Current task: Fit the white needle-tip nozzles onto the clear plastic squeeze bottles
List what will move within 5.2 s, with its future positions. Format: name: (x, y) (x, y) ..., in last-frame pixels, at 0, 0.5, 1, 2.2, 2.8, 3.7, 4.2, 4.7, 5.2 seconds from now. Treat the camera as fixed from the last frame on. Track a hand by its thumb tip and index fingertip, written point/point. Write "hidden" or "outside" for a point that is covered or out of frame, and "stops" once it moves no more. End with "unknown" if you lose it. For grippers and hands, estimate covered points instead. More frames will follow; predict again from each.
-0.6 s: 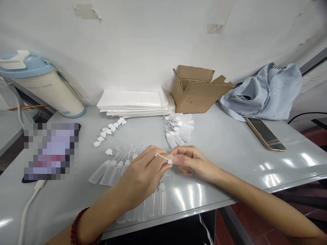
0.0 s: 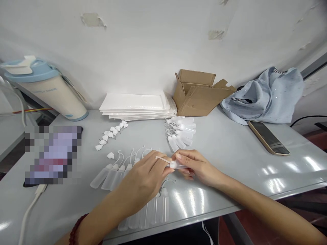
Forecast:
clear plastic squeeze bottle: (181, 165) (178, 156) (177, 157) (178, 159) (177, 165) (180, 159) (178, 167) (187, 141) (181, 139)
white needle-tip nozzle: (172, 165) (167, 159) (164, 159) (169, 164) (167, 169) (168, 162) (170, 171) (174, 138) hidden
left hand: (170, 169)/(174, 169) (167, 161)/(166, 165) (166, 159)/(163, 176) (173, 165)/(160, 183) (174, 168)/(154, 185) (170, 164)/(161, 181) (173, 172)/(159, 188) (148, 144)/(151, 141) (102, 149)/(111, 146)
right hand: (175, 154)/(180, 168) (177, 157)/(172, 158) (175, 160)/(169, 156) (179, 155)/(173, 159) (178, 163)/(175, 169) (177, 162)/(171, 160) (179, 160)/(177, 171) (184, 141)/(188, 140) (181, 143)/(190, 145)

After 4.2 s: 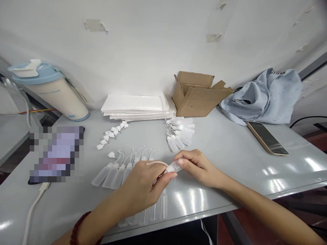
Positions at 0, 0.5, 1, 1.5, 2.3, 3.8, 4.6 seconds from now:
clear plastic squeeze bottle: (176, 166) (185, 141) (180, 139) (183, 138) (183, 139) hidden hidden
white needle-tip nozzle: (168, 169) (173, 139) hidden hidden hidden hidden hidden
clear plastic squeeze bottle: (164, 206) (164, 206) (164, 206) (164, 206) (164, 206) (173, 188) (173, 172)
white needle-tip nozzle: (111, 155) (111, 155) (111, 155) (115, 154) (115, 147) (139, 140) (162, 158)
left hand: (172, 171)/(157, 186) (148, 144)/(151, 141) (103, 149)/(112, 146) (110, 154)/(116, 151) (117, 147)/(114, 145) (137, 140)/(137, 137) (164, 158)/(170, 156)
right hand: (177, 160)/(175, 170) (183, 141)/(186, 140) (180, 143)/(188, 145) (179, 142)/(192, 143) (179, 143)/(193, 148) (170, 191)/(185, 193) (174, 168)/(168, 177)

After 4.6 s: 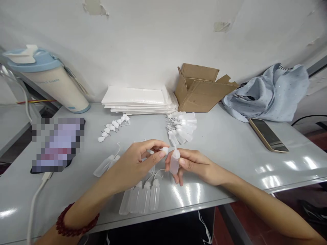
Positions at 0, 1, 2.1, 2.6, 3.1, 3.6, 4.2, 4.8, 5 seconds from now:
clear plastic squeeze bottle: (175, 164) (177, 158) (181, 158) (178, 150) (176, 153) (179, 155) (176, 156) (182, 135) (182, 136)
white needle-tip nozzle: (165, 150) (169, 157) (173, 157) (166, 152) (169, 155) (168, 157) (170, 159) (171, 133) (171, 134)
left hand: (166, 150)/(172, 149) (169, 156)/(166, 165) (169, 160)/(172, 160) (168, 153)/(161, 170) (167, 158)/(167, 162) (169, 156)/(162, 176) (170, 161)/(164, 167) (121, 128)/(128, 127) (121, 131)/(130, 124)
right hand: (177, 160)/(170, 169) (175, 150)/(178, 164) (175, 145)/(176, 152) (174, 152)/(172, 149) (178, 149)/(171, 155) (177, 155)/(170, 154) (176, 149)/(178, 160) (182, 139)/(175, 130) (182, 140)/(173, 133)

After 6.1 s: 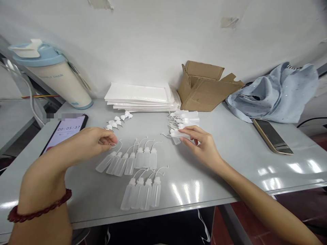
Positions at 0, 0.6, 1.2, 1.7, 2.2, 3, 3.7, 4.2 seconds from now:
clear plastic squeeze bottle: (183, 134) (183, 134) (179, 144) (175, 154) (175, 154) (175, 154) hidden hidden
white needle-tip nozzle: (173, 133) (172, 133) (172, 140) (172, 146) (172, 146) (172, 146) hidden hidden
clear plastic squeeze bottle: (156, 193) (156, 193) (156, 193) (155, 194) (161, 189) (170, 171) (176, 160) (181, 156)
white needle-tip nozzle: (104, 135) (104, 135) (104, 135) (109, 136) (109, 127) (126, 126) (166, 155) (169, 152)
left hand: (113, 144)/(115, 145) (117, 145)/(117, 148) (102, 126)/(102, 125) (105, 136)/(102, 138) (108, 129)/(110, 127) (130, 125)/(125, 126) (170, 155)/(170, 159) (168, 154)/(174, 153)
right hand: (183, 138)/(177, 132) (183, 137)/(178, 131) (179, 152)/(176, 153) (164, 196)/(155, 188) (161, 206)/(159, 196) (174, 179)/(171, 182) (179, 163)/(180, 161) (180, 151)/(182, 152)

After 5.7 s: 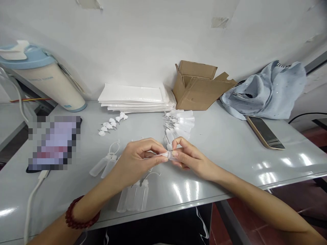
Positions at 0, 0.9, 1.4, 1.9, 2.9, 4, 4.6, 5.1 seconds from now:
clear plastic squeeze bottle: (176, 155) (176, 156) (176, 158) (178, 159) (180, 159) (176, 149) (177, 153) (176, 152)
left hand: (168, 157)/(168, 158) (171, 158)/(172, 159) (171, 160)/(174, 158) (171, 161)/(170, 162) (169, 161)/(173, 161) (164, 155)/(170, 156) (165, 153)/(157, 173) (167, 157)/(166, 159)
right hand: (172, 153)/(175, 152) (171, 153)/(175, 165) (172, 152)/(182, 164) (172, 145)/(173, 156) (176, 141)/(175, 156) (178, 142)/(175, 151) (174, 155)/(173, 152) (175, 145)/(180, 153)

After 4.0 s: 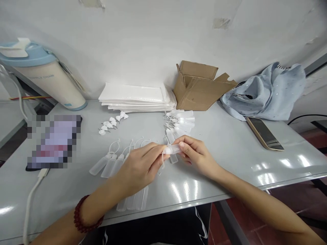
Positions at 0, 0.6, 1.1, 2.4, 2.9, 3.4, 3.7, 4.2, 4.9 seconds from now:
clear plastic squeeze bottle: (143, 198) (143, 198) (143, 198) (143, 198) (143, 196) (154, 191) (158, 183) (164, 167) (168, 166)
white needle-tip nozzle: (102, 132) (102, 132) (102, 132) (102, 132) (105, 133) (107, 136) (110, 131) (153, 159) (159, 167)
left hand: (164, 155)/(170, 156) (165, 153)/(157, 172) (167, 156)/(166, 159) (100, 122)/(101, 123) (107, 132)/(106, 134) (109, 134)/(110, 137) (112, 131)/(113, 132) (155, 162)/(161, 153) (161, 170)/(163, 164)
right hand: (178, 142)/(175, 150) (174, 155)/(173, 152) (175, 144)/(180, 153) (162, 176)/(159, 171) (154, 211)/(144, 197) (150, 213)/(153, 199) (155, 199)/(156, 191) (170, 175)/(161, 175) (169, 175)/(169, 176)

